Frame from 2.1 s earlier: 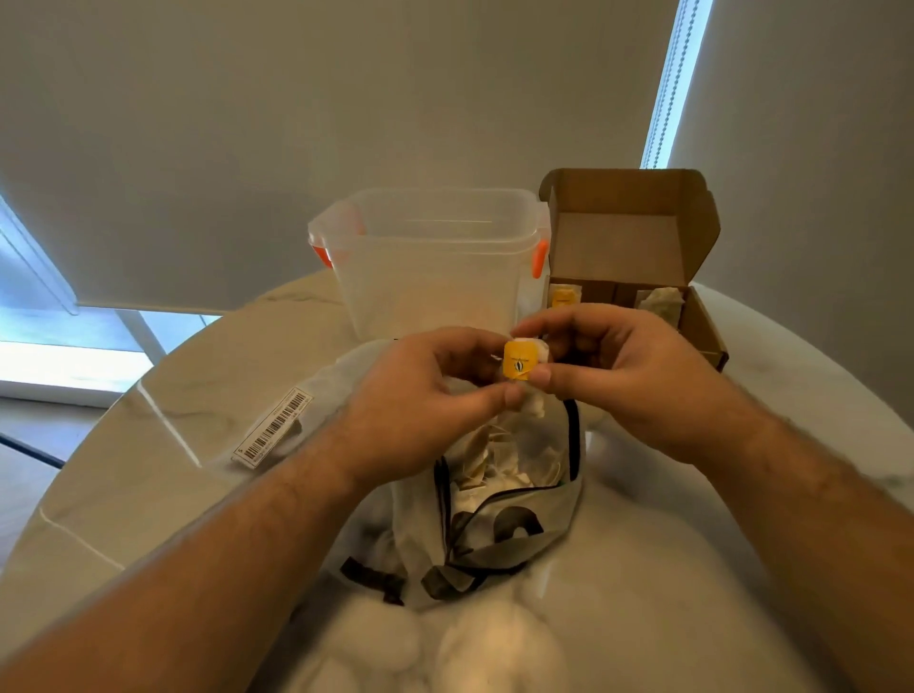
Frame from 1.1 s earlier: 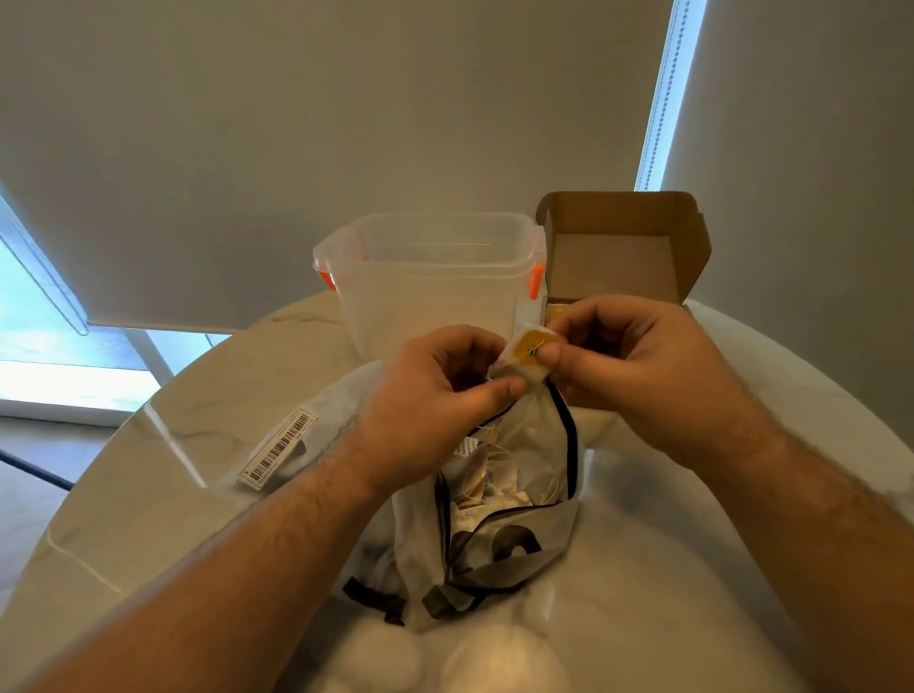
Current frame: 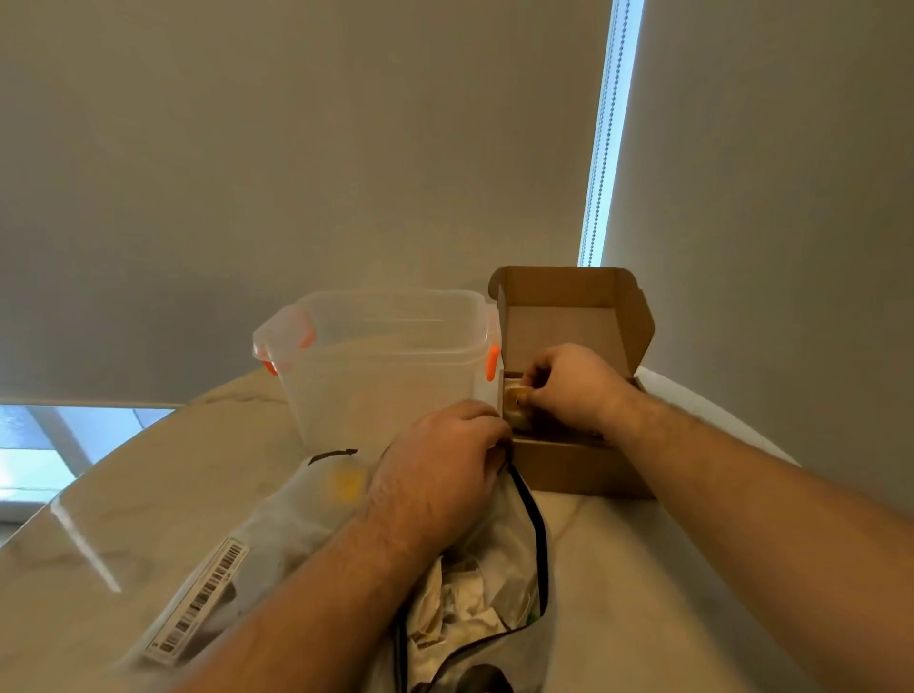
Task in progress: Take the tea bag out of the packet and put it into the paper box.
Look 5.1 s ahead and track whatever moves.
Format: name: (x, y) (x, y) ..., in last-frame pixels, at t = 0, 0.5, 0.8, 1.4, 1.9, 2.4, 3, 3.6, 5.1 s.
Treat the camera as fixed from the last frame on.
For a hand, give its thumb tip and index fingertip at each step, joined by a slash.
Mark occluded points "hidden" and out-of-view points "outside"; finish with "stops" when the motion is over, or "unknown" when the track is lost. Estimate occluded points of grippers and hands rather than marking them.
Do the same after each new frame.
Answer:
grey plastic zip packet: (428, 600) (428, 600) (428, 600) (428, 600) (428, 600) (397, 597) (395, 645) (417, 622) (417, 622)
tea bag with yellow tag: hidden hidden hidden hidden hidden hidden (460, 607) (487, 562) (520, 408)
left hand: (511, 434)/(526, 416) (508, 439)/(521, 421) (505, 437)/(520, 420) (489, 437)/(487, 427) (412, 550)/(411, 491) (372, 502)/(360, 507) (394, 653)/(432, 541) (446, 572)/(447, 524) (515, 442)/(528, 425)
right hand: (521, 391)/(521, 385) (516, 429)/(536, 416) (512, 427)/(533, 417) (536, 386)/(544, 383) (473, 584)/(447, 549) (447, 590)/(432, 555) (468, 631)/(432, 596) (486, 526)/(470, 510) (525, 404)/(520, 395)

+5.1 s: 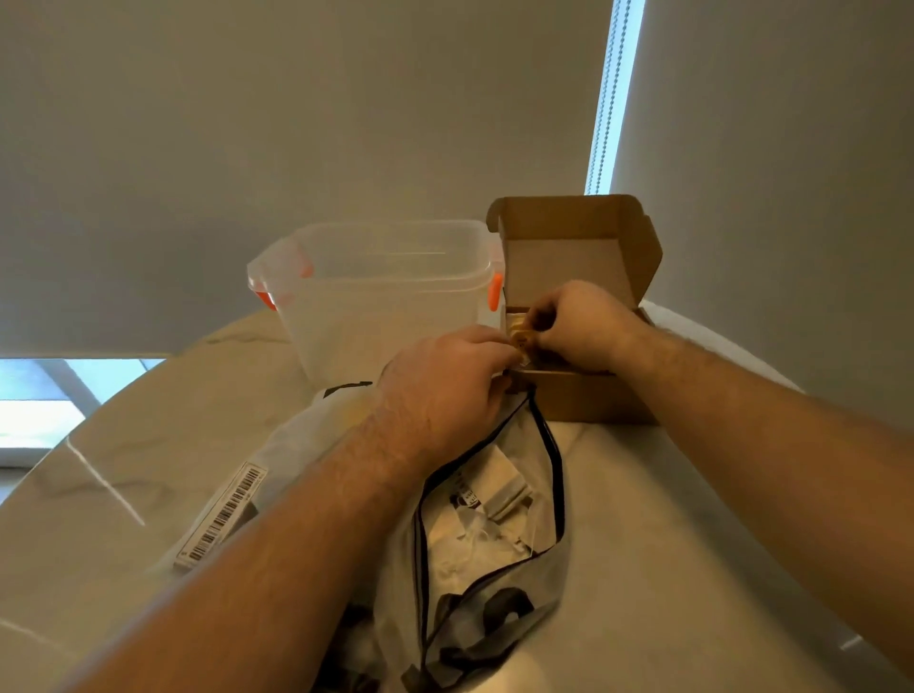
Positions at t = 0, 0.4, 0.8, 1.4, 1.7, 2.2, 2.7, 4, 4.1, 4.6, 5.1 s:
tea bag with yellow tag: (496, 481) (496, 481) (496, 481) (496, 481) (496, 481) (497, 488) (487, 407) (550, 324) (541, 332) (522, 345) (524, 348)
left hand: (520, 369)/(533, 353) (507, 366)/(522, 349) (504, 364)/(519, 352) (504, 371)/(519, 356) (495, 380)/(491, 377) (465, 457)/(478, 441) (475, 419)/(475, 403) (509, 356)/(500, 341) (507, 359)/(506, 336) (510, 371)/(524, 353) (511, 369)/(522, 355)
right hand: (530, 336)/(524, 327) (533, 358)/(546, 340) (523, 357)/(540, 346) (533, 351)/(546, 347) (531, 370)/(538, 367) (511, 526)/(484, 495) (517, 421)/(502, 411) (559, 317)/(564, 308) (549, 320)/(550, 314) (526, 351)/(537, 343) (525, 363)/(538, 353)

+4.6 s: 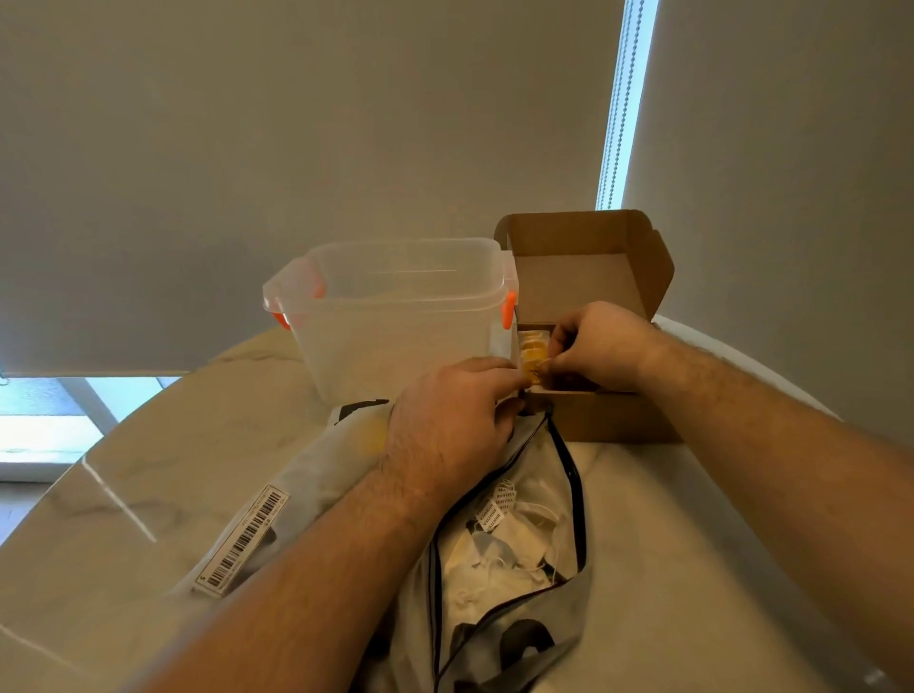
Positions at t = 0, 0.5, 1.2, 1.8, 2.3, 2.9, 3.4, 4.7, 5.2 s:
tea bag with yellow tag: hidden hidden hidden hidden (543, 510) (526, 476) (578, 389) (538, 372) (536, 368)
left hand: (525, 391)/(538, 372) (526, 388)/(536, 374) (521, 390)/(525, 368) (465, 454)/(488, 432) (480, 467)/(491, 446) (518, 458)/(521, 434) (522, 419)/(509, 394) (521, 397)/(534, 373) (518, 392)/(535, 375)
right hand: (540, 368)/(551, 360) (538, 381)/(552, 370) (558, 366)/(560, 354) (527, 500)/(527, 496) (541, 451)/(528, 433) (534, 421)/(522, 405) (579, 359)/(577, 347) (541, 384)/(552, 372) (534, 386)/(550, 366)

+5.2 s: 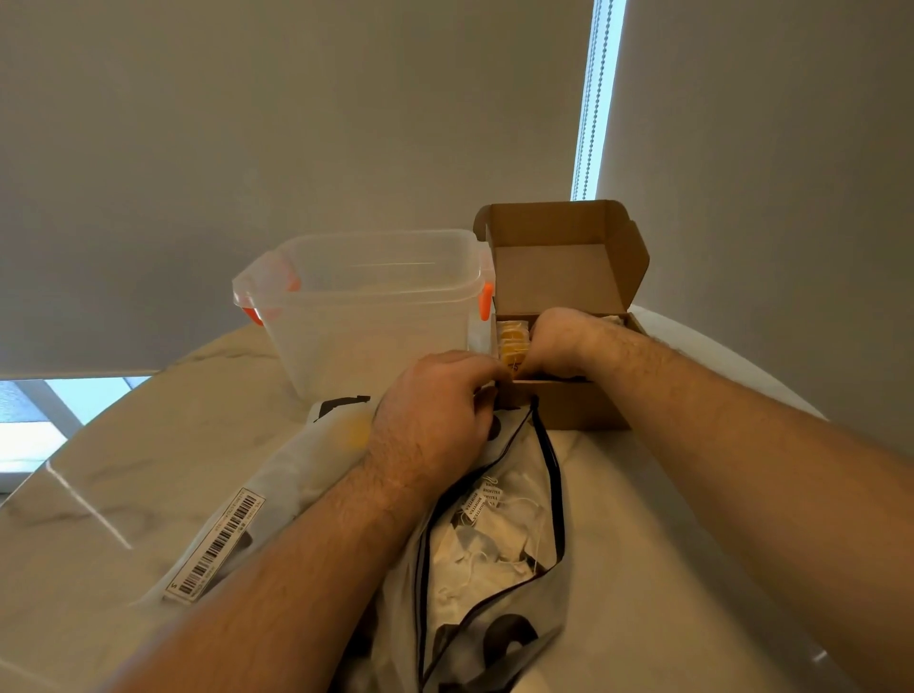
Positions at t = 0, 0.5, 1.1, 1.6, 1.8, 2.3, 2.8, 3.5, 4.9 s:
tea bag with yellow tag: hidden hidden hidden (521, 482) (523, 448) (504, 409) (440, 363) (394, 358) (445, 392)
left hand: (496, 383)/(513, 366) (498, 382)/(506, 365) (469, 454)/(474, 429) (462, 456)/(469, 445) (472, 430)/(480, 421) (541, 436)/(511, 394) (412, 373)/(452, 359) (392, 360)/(413, 358) (441, 394)/(451, 379)
right hand: (513, 377)/(528, 357) (534, 354)/(543, 339) (510, 526)/(509, 513) (515, 449)/(502, 432) (526, 402)/(510, 395) (523, 387)/(501, 361) (482, 461)/(470, 423) (530, 392)/(525, 368) (463, 453)/(463, 419)

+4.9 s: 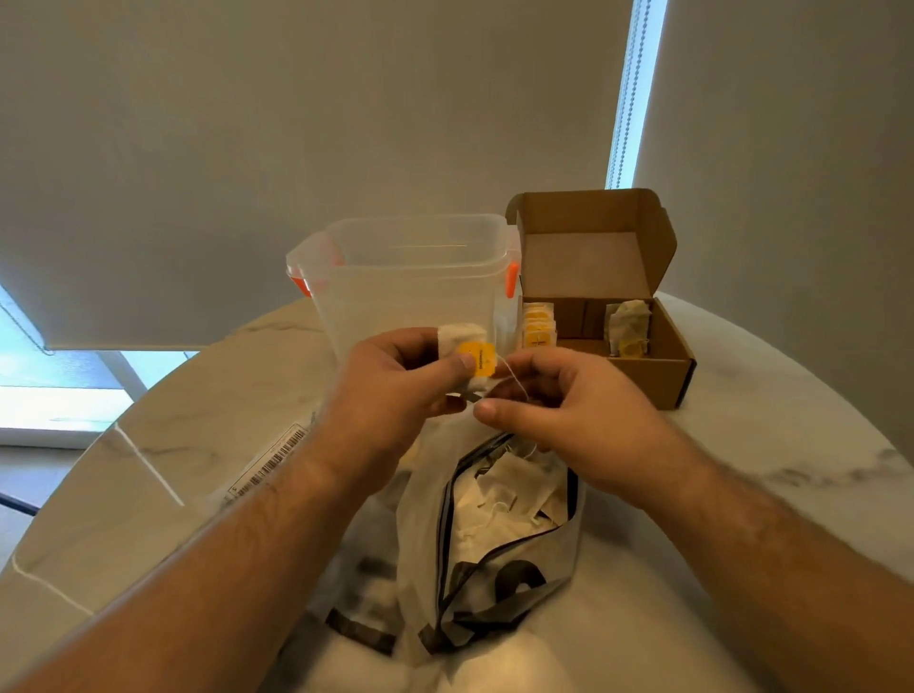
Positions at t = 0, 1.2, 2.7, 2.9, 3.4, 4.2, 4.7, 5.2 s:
tea bag with yellow tag: (467, 354) (560, 297) (536, 339) stops
left hand: (464, 356)/(474, 344) (524, 329)/(519, 307) (519, 359)/(528, 347) (518, 357)/(529, 342) (515, 351)/(520, 336) (516, 355)/(519, 341) (514, 354)/(516, 345) (506, 407)/(522, 394)
right hand: (480, 406)/(482, 379) (566, 308)/(566, 289) (537, 354)/(550, 339) (535, 357)/(552, 342) (554, 349)/(565, 335) (519, 349)/(555, 338) (553, 319)/(567, 314) (571, 501)/(524, 487)

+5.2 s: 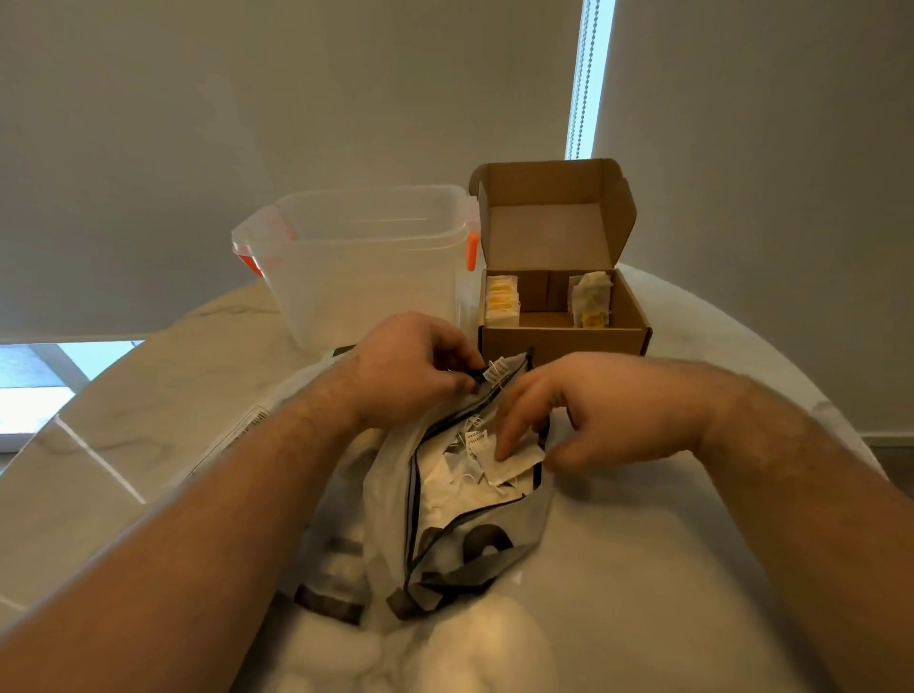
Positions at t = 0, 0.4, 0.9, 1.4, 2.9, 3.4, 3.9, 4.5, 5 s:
tea bag with white tag: (508, 451) (529, 415) (537, 331) (598, 160) (577, 307) (581, 304) (580, 305) (591, 310) (593, 313)
left hand: (470, 381)/(485, 367) (503, 359)/(505, 360) (519, 337)/(515, 330) (501, 325)/(511, 305) (499, 326)/(511, 311) (498, 326)/(510, 311) (499, 326)/(511, 312) (502, 328)/(510, 312) (476, 403)/(497, 373)
right hand: (536, 468)/(489, 458) (530, 383)/(517, 383) (554, 319)/(546, 301) (620, 149)/(618, 136) (601, 312)/(586, 318) (618, 304)/(611, 306) (607, 304)/(606, 308) (588, 278)/(576, 272) (525, 480)/(501, 457)

